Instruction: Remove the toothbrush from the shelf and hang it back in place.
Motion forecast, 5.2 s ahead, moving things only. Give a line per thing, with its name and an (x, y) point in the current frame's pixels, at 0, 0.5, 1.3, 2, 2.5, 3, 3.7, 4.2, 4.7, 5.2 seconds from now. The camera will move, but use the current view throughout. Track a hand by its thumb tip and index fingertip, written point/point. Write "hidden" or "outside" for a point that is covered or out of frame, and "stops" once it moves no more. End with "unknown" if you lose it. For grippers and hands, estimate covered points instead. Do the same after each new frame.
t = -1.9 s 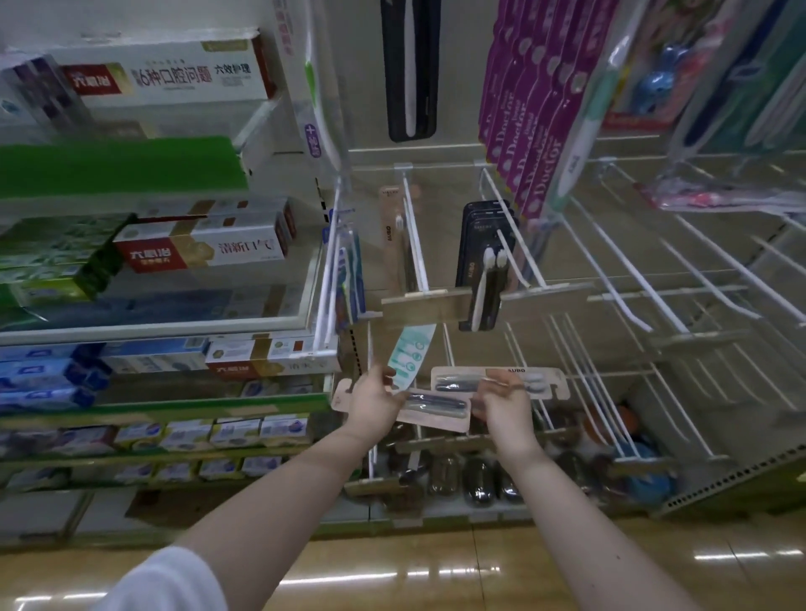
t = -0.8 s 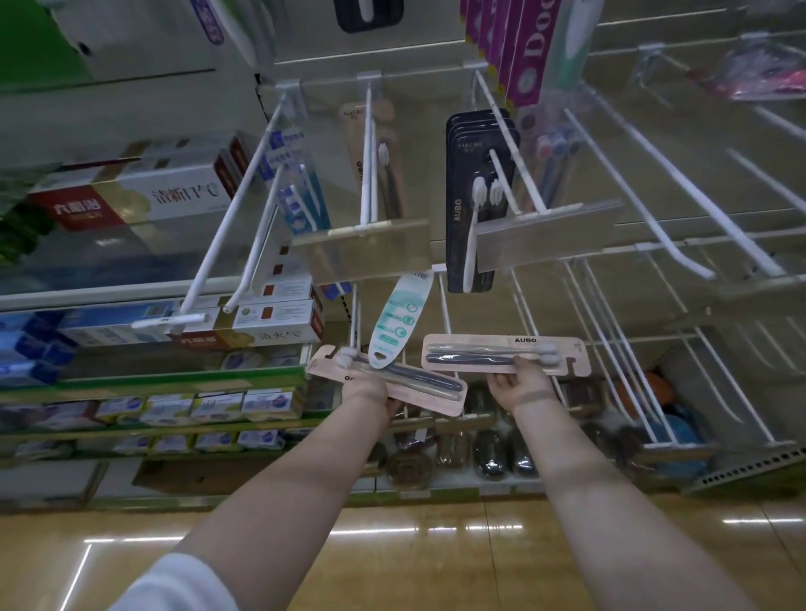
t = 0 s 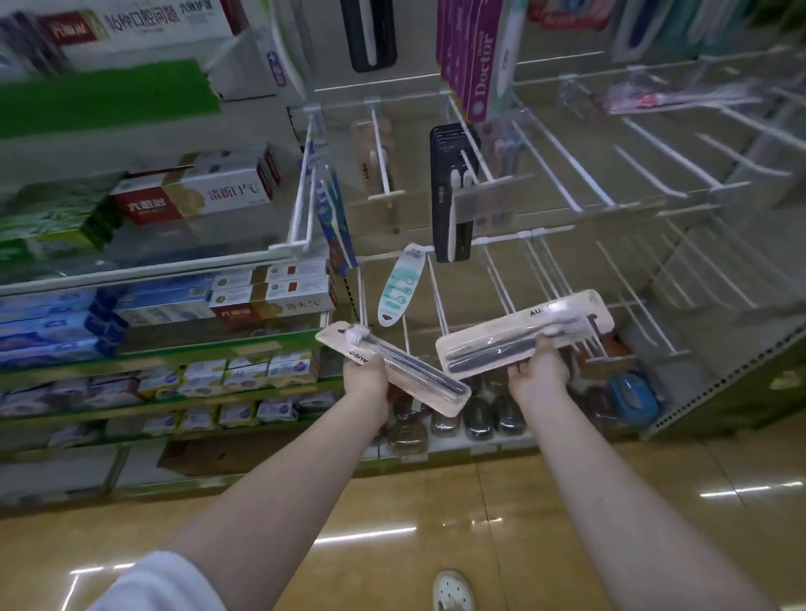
pale pink AUBO twin toothbrush pack: (395, 368) (404, 489) (482, 465) (361, 343) (355, 313) (361, 298) (364, 285) (359, 271) (377, 269) (379, 254)
pale pink AUBO twin toothbrush pack: (524, 334) (519, 528) (649, 534) (415, 330) (393, 255) (390, 234) (394, 215) (386, 189) (370, 148) (370, 148)
left hand: (379, 360)/(376, 355) (403, 443)/(407, 452) (505, 440)/(489, 419) (359, 309)/(359, 312) (357, 281)/(360, 283) (364, 264)/(362, 269) (368, 250)/(360, 260) (358, 245)/(355, 245) (378, 251)/(376, 249) (383, 236)/(372, 226)
right hand: (530, 328)/(528, 329) (530, 444)/(518, 445) (580, 422)/(564, 431) (414, 283)/(426, 283) (399, 249)/(408, 230) (409, 249)/(413, 227) (407, 227)/(416, 219) (392, 208)/(402, 215) (397, 238)/(395, 237) (425, 246)/(424, 235)

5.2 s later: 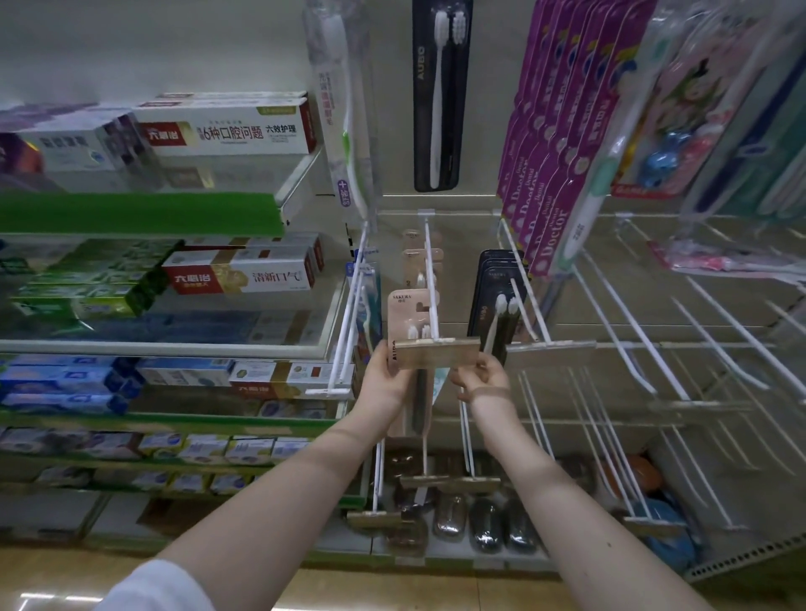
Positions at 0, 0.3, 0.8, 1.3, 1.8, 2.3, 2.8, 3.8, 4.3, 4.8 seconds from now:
pale pink AUBO twin toothbrush pack: (413, 370) (425, 350) (421, 335) (419, 322) stops
black toothbrush in oval teal-white pack: (438, 384) (438, 384) (438, 384) (438, 384) (438, 384) (424, 390) (420, 463) outside outside outside
left hand: (420, 355)/(410, 340) (436, 340)/(425, 336) unknown
right hand: (462, 369)/(461, 355) (463, 363)/(461, 350) (458, 345)/(456, 339) (456, 357)/(449, 352) (445, 399)/(440, 393) (452, 410)/(451, 402) (456, 462)/(449, 419) outside outside outside

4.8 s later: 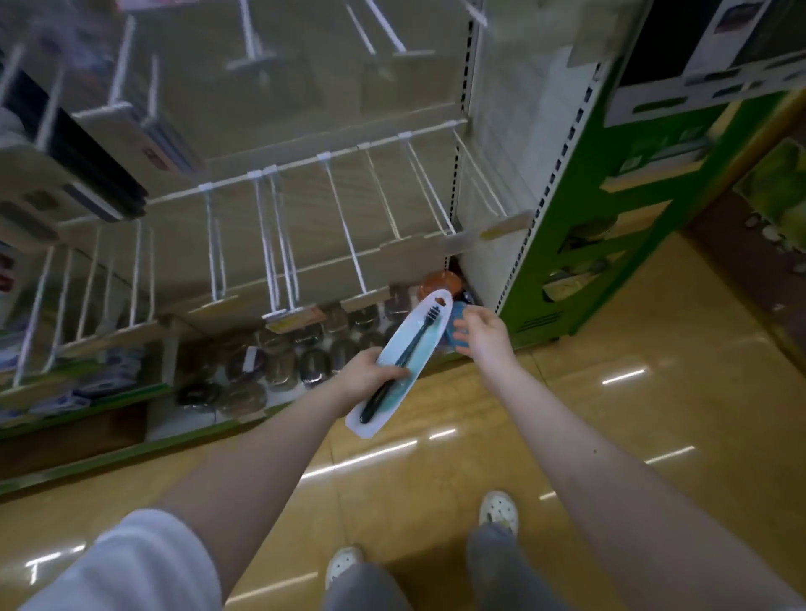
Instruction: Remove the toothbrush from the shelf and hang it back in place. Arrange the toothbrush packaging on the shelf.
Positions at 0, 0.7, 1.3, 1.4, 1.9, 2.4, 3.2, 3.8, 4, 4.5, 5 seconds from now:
black toothbrush in oval teal-white pack: (401, 363) (429, 326) (428, 326) (427, 327) (431, 326) (429, 333) (447, 430) outside outside hidden hidden
pink children's toothbrush pack with blue toy: hidden hidden (468, 301) (468, 301) (468, 299) (447, 314) (481, 356) (341, 481) (201, 409) outside outside
left hand: (413, 369)/(406, 363) (430, 332)/(422, 327) (430, 325)/(424, 320) (429, 327)/(424, 322) (433, 326)/(428, 321) (429, 335)/(417, 329) (407, 371)/(447, 403) (337, 525)/(338, 484) (141, 469)/(166, 432) outside outside
right hand: (467, 310)/(459, 314) (458, 320)/(460, 314) (461, 311)/(465, 307) (462, 311)/(467, 308) (470, 307)/(471, 302) (467, 326)/(459, 316) (544, 325)/(515, 327) (369, 379)/(349, 410) (184, 224)/(229, 175) outside outside

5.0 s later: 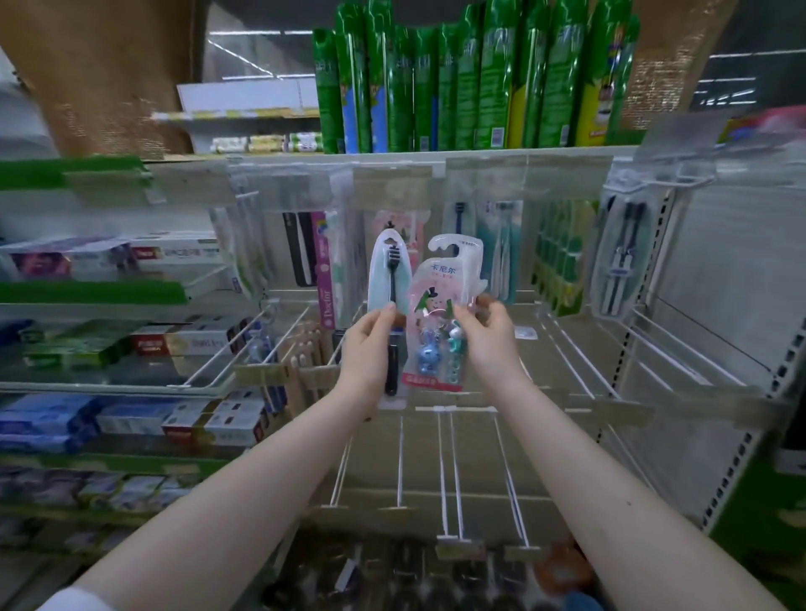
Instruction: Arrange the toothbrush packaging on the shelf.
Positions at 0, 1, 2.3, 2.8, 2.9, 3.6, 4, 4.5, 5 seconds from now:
black toothbrush in oval teal-white pack: (390, 315) (340, 288) (352, 272) (396, 306) (408, 306) (482, 276) (473, 259) (474, 255) (466, 256)
pink children's toothbrush pack with blue toy: (443, 315) (431, 257) (399, 245) (392, 248) stops
left hand: (393, 305)/(412, 325) (351, 293)/(347, 290) (365, 297)/(362, 292) (401, 316)/(375, 276) (409, 307)/(386, 273) (468, 252)/(472, 258) (460, 240)/(463, 245) (467, 232)/(469, 238) (457, 235)/(454, 229)
right hand: (456, 301)/(464, 296) (436, 244)/(453, 224) (392, 255)/(396, 253) (413, 284)/(416, 281) (427, 284)/(429, 282) (484, 267)/(487, 265) (477, 252)/(477, 253) (480, 249)/(477, 248) (472, 240)/(473, 237)

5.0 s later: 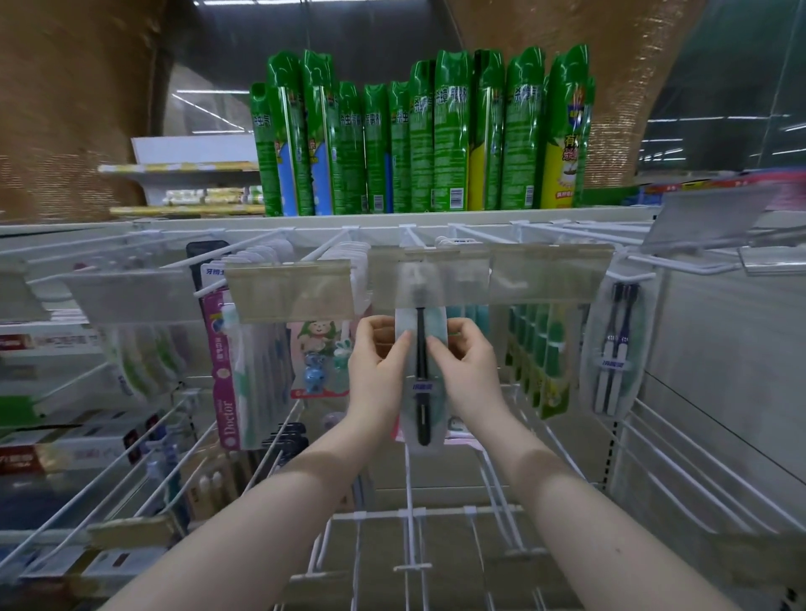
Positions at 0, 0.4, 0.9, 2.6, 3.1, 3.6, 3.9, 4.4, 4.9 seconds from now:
black toothbrush in oval teal-white pack: (421, 357) (420, 345) (409, 341) (415, 338) (415, 338) (415, 338) hidden hidden hidden
pink children's toothbrush pack with white rabbit: (441, 436) (441, 436) (441, 436) hidden (486, 490) (412, 512) (341, 459) (340, 373) (321, 362)
left hand: (409, 329)/(403, 322) (408, 344)/(396, 320) (407, 357)/(394, 330) (380, 443)/(375, 425) (351, 488)/(351, 478) (300, 489)/(296, 473) (252, 435)/(258, 420) (281, 391)/(284, 379) (284, 378)/(283, 358)
right hand: (428, 334)/(430, 330) (429, 322)/(439, 321) (444, 351)/(452, 342) unknown

